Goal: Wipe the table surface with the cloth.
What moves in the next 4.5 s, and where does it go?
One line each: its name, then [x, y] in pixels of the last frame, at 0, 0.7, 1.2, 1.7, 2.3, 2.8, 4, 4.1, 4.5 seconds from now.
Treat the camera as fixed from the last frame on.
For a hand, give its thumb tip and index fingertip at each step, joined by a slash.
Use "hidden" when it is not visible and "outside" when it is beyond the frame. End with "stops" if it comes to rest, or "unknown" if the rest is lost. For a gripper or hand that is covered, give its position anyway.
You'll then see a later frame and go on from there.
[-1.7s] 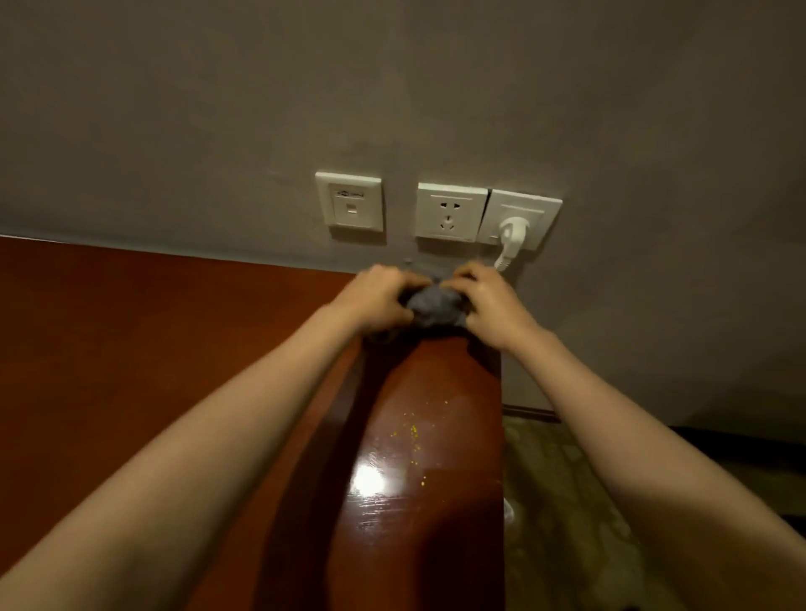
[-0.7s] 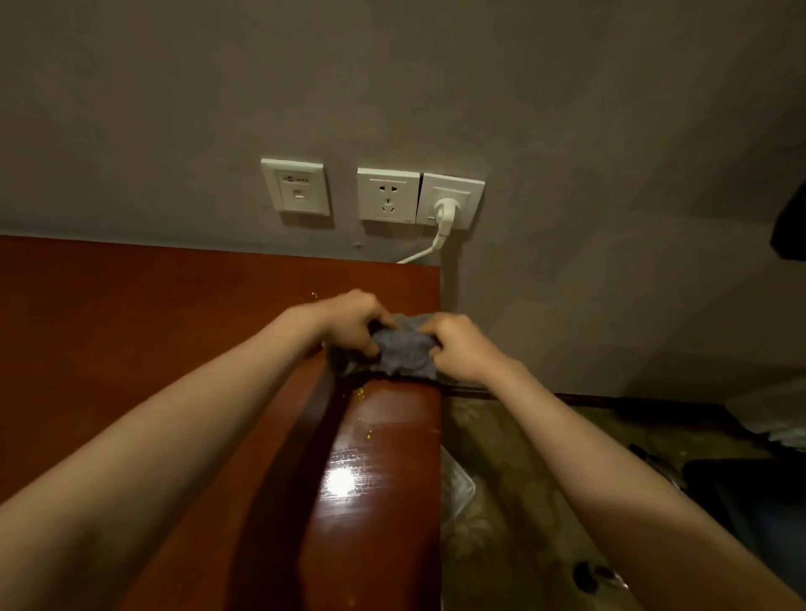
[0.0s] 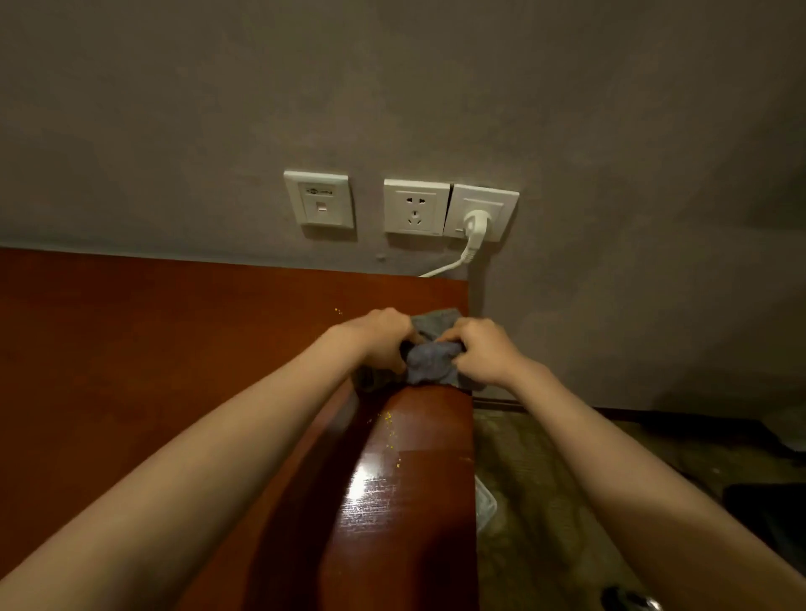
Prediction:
grey cleaning cloth: [426, 354] [317, 265] [346, 318] [379, 412] [318, 411] [384, 459] [358, 359] [352, 362] [404, 406]
left hand: [405, 367]/[419, 351] [299, 275]/[318, 251] [327, 340]/[349, 314] [365, 435]/[378, 406] [326, 439]/[323, 407] [401, 488]/[385, 464] [349, 375]/[350, 354] [341, 378]/[342, 366] [412, 427]/[398, 419]
right hand: [456, 357]/[431, 346] [350, 280]/[328, 248] [391, 353]/[362, 326] [406, 402]/[381, 387] [344, 386]/[319, 388] [404, 422]/[387, 429] [385, 348]/[356, 337] [379, 353]/[351, 345] [429, 381]/[403, 379]

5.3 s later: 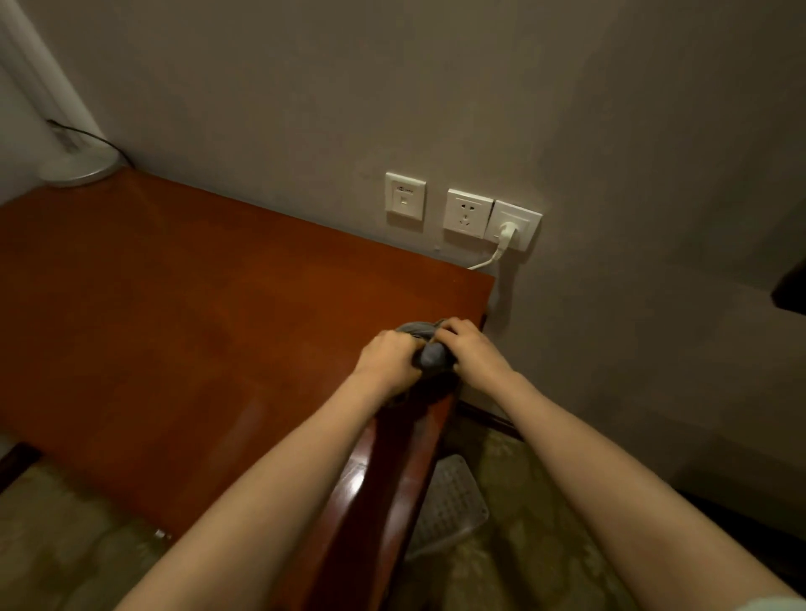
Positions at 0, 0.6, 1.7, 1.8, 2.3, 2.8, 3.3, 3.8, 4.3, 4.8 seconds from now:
grey cleaning cloth: [429, 352] [432, 424] [442, 396] [462, 414] [503, 454] [488, 361] [478, 384] [469, 442] [468, 438] [485, 455]
left hand: [421, 358]/[424, 351] [444, 446]/[427, 432] [438, 412]/[440, 388] [457, 426]/[463, 404] [497, 414]/[523, 391] [463, 331]/[473, 319] [473, 350]/[471, 341] [462, 374]/[463, 369] [442, 397]/[446, 396] [433, 434]/[437, 435]
right hand: [452, 359]/[430, 333] [439, 405]/[421, 393] [469, 397]/[450, 379] [488, 422]/[468, 404] [500, 420]/[500, 405] [489, 337]/[510, 328] [479, 361]/[486, 344] [466, 439]/[462, 416] [470, 413]/[482, 395] [482, 462]/[481, 431]

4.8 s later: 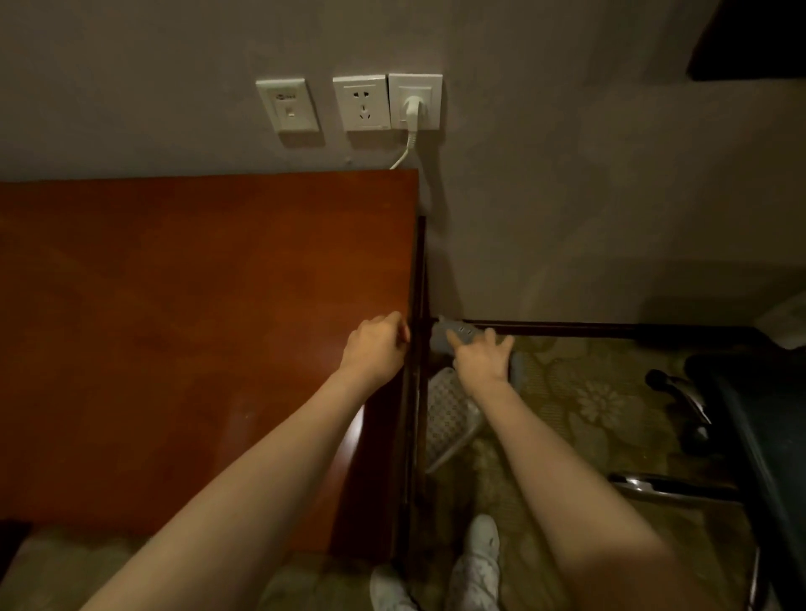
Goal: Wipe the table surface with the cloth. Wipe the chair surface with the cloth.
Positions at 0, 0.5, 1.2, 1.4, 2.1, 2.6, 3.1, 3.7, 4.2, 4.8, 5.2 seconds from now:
grey cleaning cloth: [461, 345] [440, 498] [431, 473] [438, 405] [425, 337] [442, 329] [437, 328] [563, 362] outside outside outside
left hand: [398, 338]/[403, 338] [405, 369]/[407, 361] [398, 355]/[408, 351] [392, 344]/[401, 338] [390, 325]/[397, 315] [385, 324]/[392, 315] [365, 303]/[381, 293] [541, 307]/[528, 266] outside outside outside
right hand: [459, 351]/[450, 325] [436, 476]/[449, 438] [403, 524]/[417, 477] [420, 413]/[430, 381] [417, 330]/[431, 310] [449, 316]/[459, 293] [447, 299]/[466, 277] [569, 334]/[601, 301] outside outside unknown

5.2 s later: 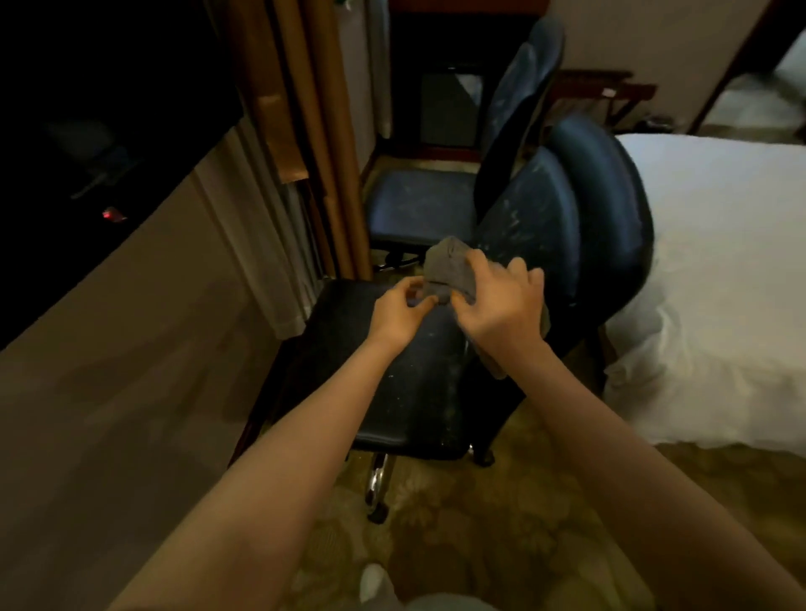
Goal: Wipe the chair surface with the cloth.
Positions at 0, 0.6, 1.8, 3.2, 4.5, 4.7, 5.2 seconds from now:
grey cleaning cloth: [453, 283] [540, 270] [524, 175] [469, 161] [475, 137] [479, 147] [467, 103]
left hand: [436, 296]/[424, 279] [530, 290]/[534, 290] [510, 164]/[498, 162] [457, 173]/[453, 174] [467, 151]/[466, 153] [463, 154]/[462, 157] [472, 117]/[456, 118]
right hand: [461, 285]/[476, 257] [544, 270]/[548, 239] [533, 188]/[528, 163] [478, 164]/[456, 149] [493, 153]/[473, 140] [493, 155]/[467, 139] [490, 132]/[472, 111]

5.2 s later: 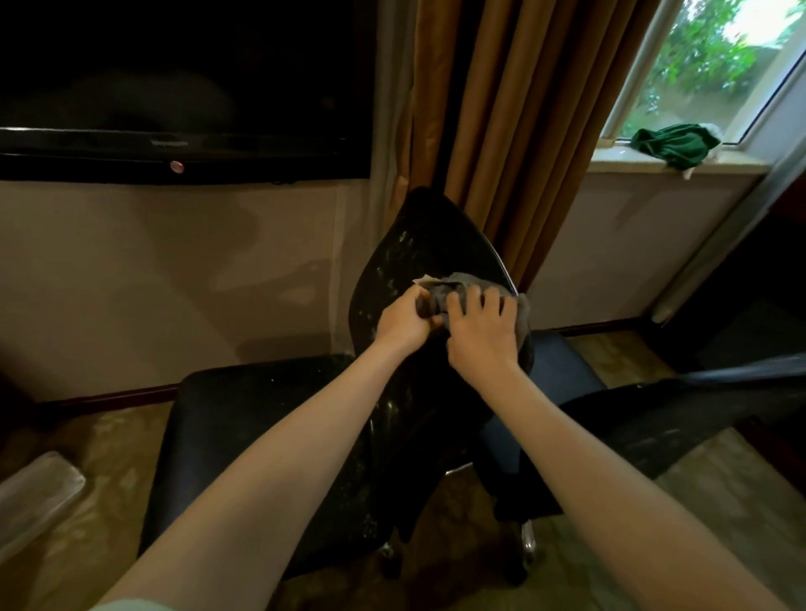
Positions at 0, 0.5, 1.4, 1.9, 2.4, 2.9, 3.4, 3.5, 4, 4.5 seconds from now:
grey cleaning cloth: [461, 295] [414, 312] [426, 254] [397, 279] [399, 253] [390, 200] [371, 264] [369, 256] [391, 232] [399, 218]
left hand: [443, 313]/[435, 298] [397, 320]/[389, 315] [396, 268]/[391, 275] [383, 281]/[383, 296] [393, 265]/[385, 271] [384, 210]/[381, 216] [364, 274]/[361, 283] [360, 260]/[357, 271] [379, 246]/[381, 258] [390, 232]/[388, 237]
right hand: [461, 350]/[467, 310] [402, 328]/[400, 293] [417, 283]/[427, 246] [394, 311]/[388, 272] [395, 288]/[397, 258] [390, 230]/[393, 207] [373, 291]/[374, 276] [371, 276]/[369, 260] [389, 258]/[388, 244] [396, 241]/[400, 231]

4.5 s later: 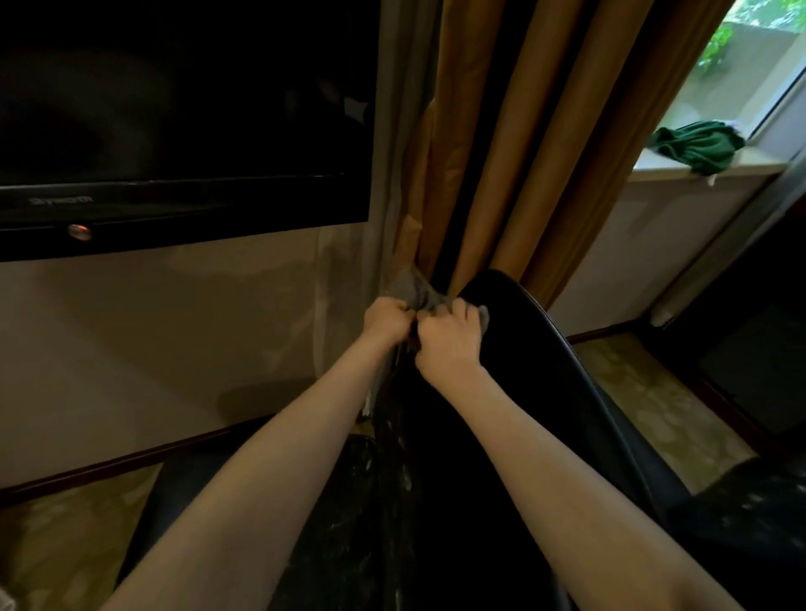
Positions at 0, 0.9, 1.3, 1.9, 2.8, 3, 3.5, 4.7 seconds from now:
grey cleaning cloth: [424, 299] [436, 333] [435, 392] [459, 371] [439, 316] [437, 335] [442, 326] [413, 390]
left hand: [409, 314]/[411, 329] [421, 348]/[419, 356] [525, 341]/[543, 305] [530, 334]/[550, 302] [430, 309]/[399, 313] [417, 308]/[376, 313] [428, 310]/[411, 281] [400, 373]/[390, 353]
right hand: [424, 337]/[426, 315] [445, 372]/[435, 344] [423, 397]/[418, 368] [440, 395]/[439, 369] [431, 357]/[431, 314] [437, 317]/[443, 285] [480, 316]/[482, 269] [485, 317]/[476, 272]

